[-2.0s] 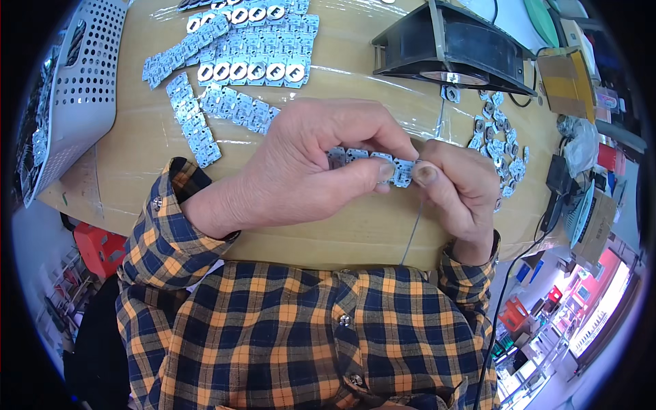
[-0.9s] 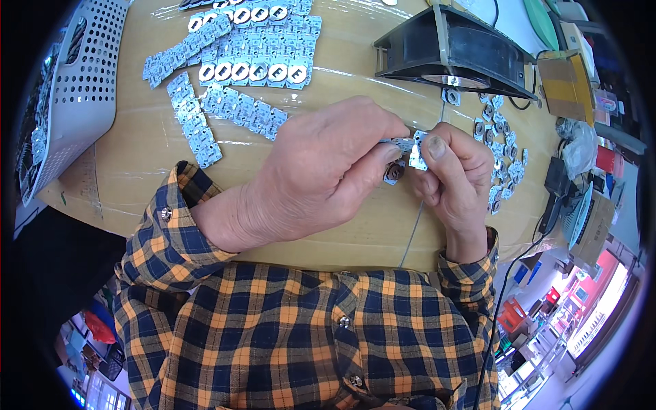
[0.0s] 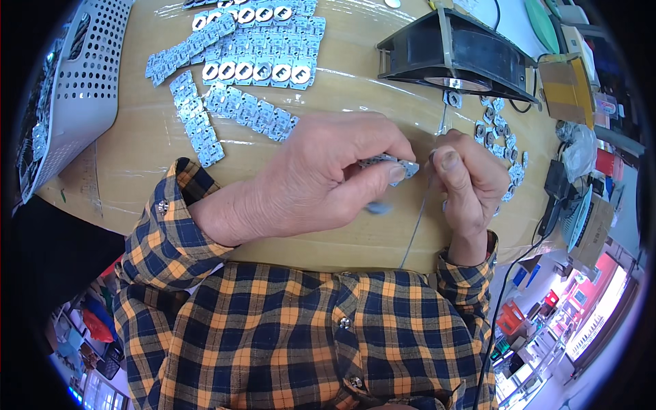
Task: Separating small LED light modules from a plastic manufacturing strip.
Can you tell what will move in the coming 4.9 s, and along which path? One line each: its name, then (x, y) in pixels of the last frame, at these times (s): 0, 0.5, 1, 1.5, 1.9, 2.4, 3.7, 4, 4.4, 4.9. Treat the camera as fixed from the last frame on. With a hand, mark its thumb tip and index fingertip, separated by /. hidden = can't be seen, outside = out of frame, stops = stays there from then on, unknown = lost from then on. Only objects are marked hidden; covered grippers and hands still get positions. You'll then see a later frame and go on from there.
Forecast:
short LED module strip: (387, 165) (387, 155) (393, 145) (393, 145) (406, 149) (400, 142) (407, 163) (408, 163) (402, 149) (404, 152)
small LED module: (359, 207) (297, 257) stops
small LED module: hidden hidden (423, 153) (421, 152) (425, 151) (427, 157) hidden (422, 226) stops
small LED module: hidden hidden hidden hidden hidden hidden hidden hidden (432, 153) (421, 165)
left hand: (386, 171)/(400, 162) (403, 157)/(406, 145) (391, 156)/(401, 138) (384, 149)/(396, 132) (382, 153)/(405, 134) (377, 151)/(400, 129) (396, 164)/(409, 150) (401, 162)/(413, 149) (397, 156)/(413, 142) (386, 156)/(408, 140)
right hand: (434, 153)/(431, 164) (415, 153)/(415, 169) (438, 135)/(426, 169) (437, 135)/(425, 170) (442, 134)/(431, 167) (440, 142)/(431, 171) (427, 166)/(427, 170) (428, 155)/(422, 178) (449, 133)/(434, 171) (433, 143)/(420, 171)

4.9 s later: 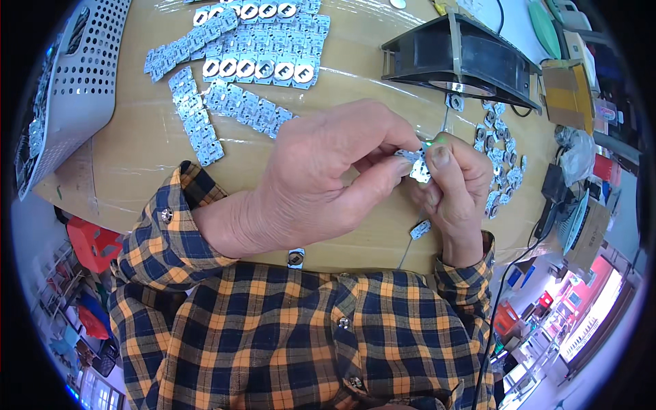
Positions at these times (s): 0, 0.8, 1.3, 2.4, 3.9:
short LED module strip: (408, 156) (404, 142) (408, 147) (411, 165) (468, 178)
small LED module: (421, 167) (416, 155) (426, 158) (403, 241) (403, 241)
left hand: (388, 159)/(411, 144) (392, 149)/(406, 124) (392, 154)/(408, 130) (400, 165)/(402, 149) (373, 267)/(412, 192)
right hand: (435, 146)/(422, 174) (425, 158)/(421, 174) (449, 149)/(440, 162) (419, 166)/(409, 179) (525, 171)/(496, 187)

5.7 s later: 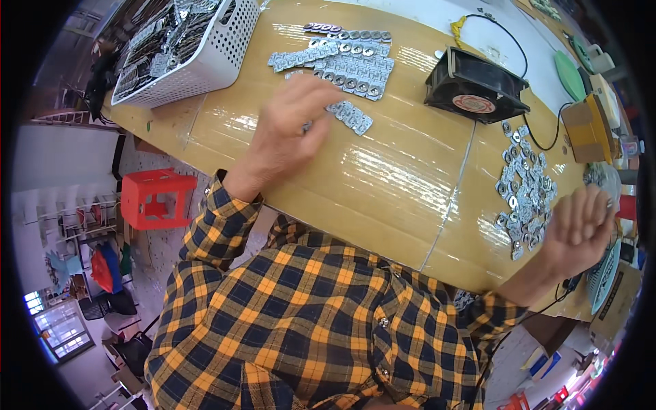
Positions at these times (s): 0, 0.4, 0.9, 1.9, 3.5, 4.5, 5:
silver-blue LED module strip: (338, 110) (360, 121) (419, 154) (409, 172) (440, 148) (416, 164) (421, 155)
small LED module: hidden hidden hidden (458, 165) (452, 151) (449, 160) (446, 151)
left hand: (316, 104)/(330, 92) (345, 121)/(363, 110) (437, 151)/(443, 148) (443, 173)/(439, 176) (424, 153)/(439, 139) (433, 165)/(435, 159) (422, 156)/(442, 147)
right hand: (614, 199)/(598, 223) (607, 249)/(591, 266) (581, 207)/(564, 215) (473, 154)/(466, 190) (462, 154)/(459, 174) (456, 161)/(449, 186) (461, 152)/(453, 178)

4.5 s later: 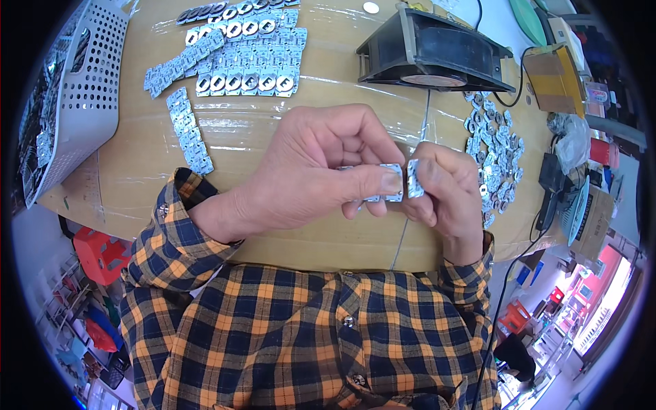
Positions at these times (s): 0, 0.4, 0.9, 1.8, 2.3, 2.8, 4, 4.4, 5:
silver-blue LED module strip: (369, 182) (374, 170) (379, 154) (371, 166) (373, 160) (374, 153) (395, 152) (386, 154) (377, 157)
small LED module: (414, 178) (410, 164) (412, 163) (350, 203) stops
small LED module: hidden hidden hidden hidden hidden (424, 163) (416, 163) (413, 160) (383, 200)
left hand: (392, 180)/(392, 167) (373, 165)/(402, 155) (374, 159)/(397, 143) (376, 162)/(399, 154) (387, 162)/(384, 155) (396, 157)/(398, 158) (378, 158)/(394, 141) (376, 160)/(390, 146) (386, 157)/(391, 152)
right hand: (420, 163)/(412, 191) (424, 149)/(414, 177) (423, 152)/(412, 177) (415, 162)/(411, 177) (411, 160)/(408, 179) (442, 144)/(431, 183) (428, 148)/(423, 182) (424, 147)/(416, 176) (421, 158)/(414, 177)

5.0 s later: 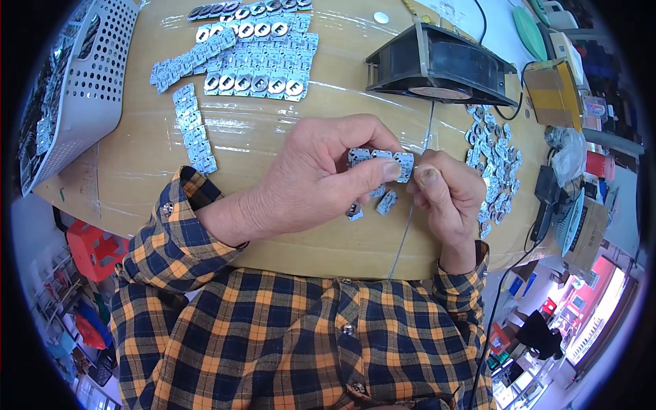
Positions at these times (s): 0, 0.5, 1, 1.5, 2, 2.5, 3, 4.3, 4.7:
silver-blue LED module strip: (381, 164) (387, 166) (394, 167) (385, 160) (384, 157) (390, 165) (392, 167) (391, 164) (393, 171)
small LED module: hidden hidden hidden (415, 164) (410, 167) (413, 168) hidden (365, 224) (365, 224)
left hand: (390, 165)/(395, 160) (393, 176)/(399, 171) (390, 164)/(398, 163) (384, 167)/(400, 151) (379, 164)/(399, 148) (376, 167)/(397, 154) (389, 175)/(403, 161) (378, 167)/(397, 151) (379, 178)/(396, 165)
right hand: (424, 166)/(415, 185) (408, 172)/(407, 183) (430, 161)/(422, 191) (427, 154)/(422, 185) (420, 159)/(415, 186) (426, 153)/(421, 184) (435, 162)/(423, 181) (417, 165)/(404, 189) (424, 156)/(412, 183)

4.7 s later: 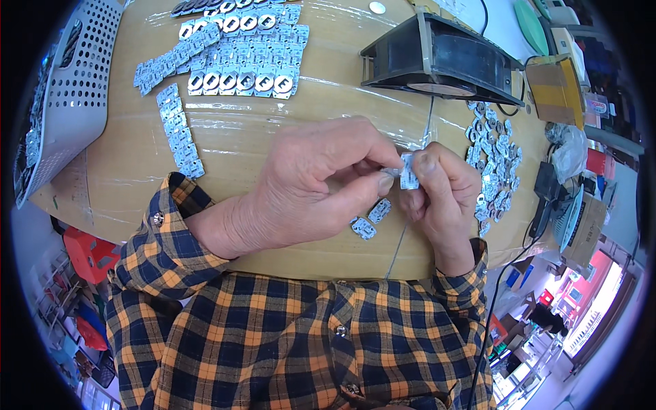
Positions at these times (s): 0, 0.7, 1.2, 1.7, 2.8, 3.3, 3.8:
silver-blue LED module strip: (391, 172) (394, 165) (409, 188) (407, 175) hidden hidden hidden
silver-blue LED module strip: (179, 132) (179, 132) (179, 132) (179, 132) (179, 132) (179, 132) (220, 166)
left hand: (376, 179)/(394, 166) (387, 174)/(397, 159) (395, 187)/(409, 173) (394, 183)/(397, 157) (464, 228)/(491, 191) (143, 118)/(156, 104) (198, 157)/(204, 153)
right hand: (423, 155)/(410, 183) (431, 162)/(422, 185) (424, 172)/(412, 203) (430, 159)/(410, 186) (574, 197)/(547, 206) (557, 179)/(530, 192) (522, 159)/(501, 177)

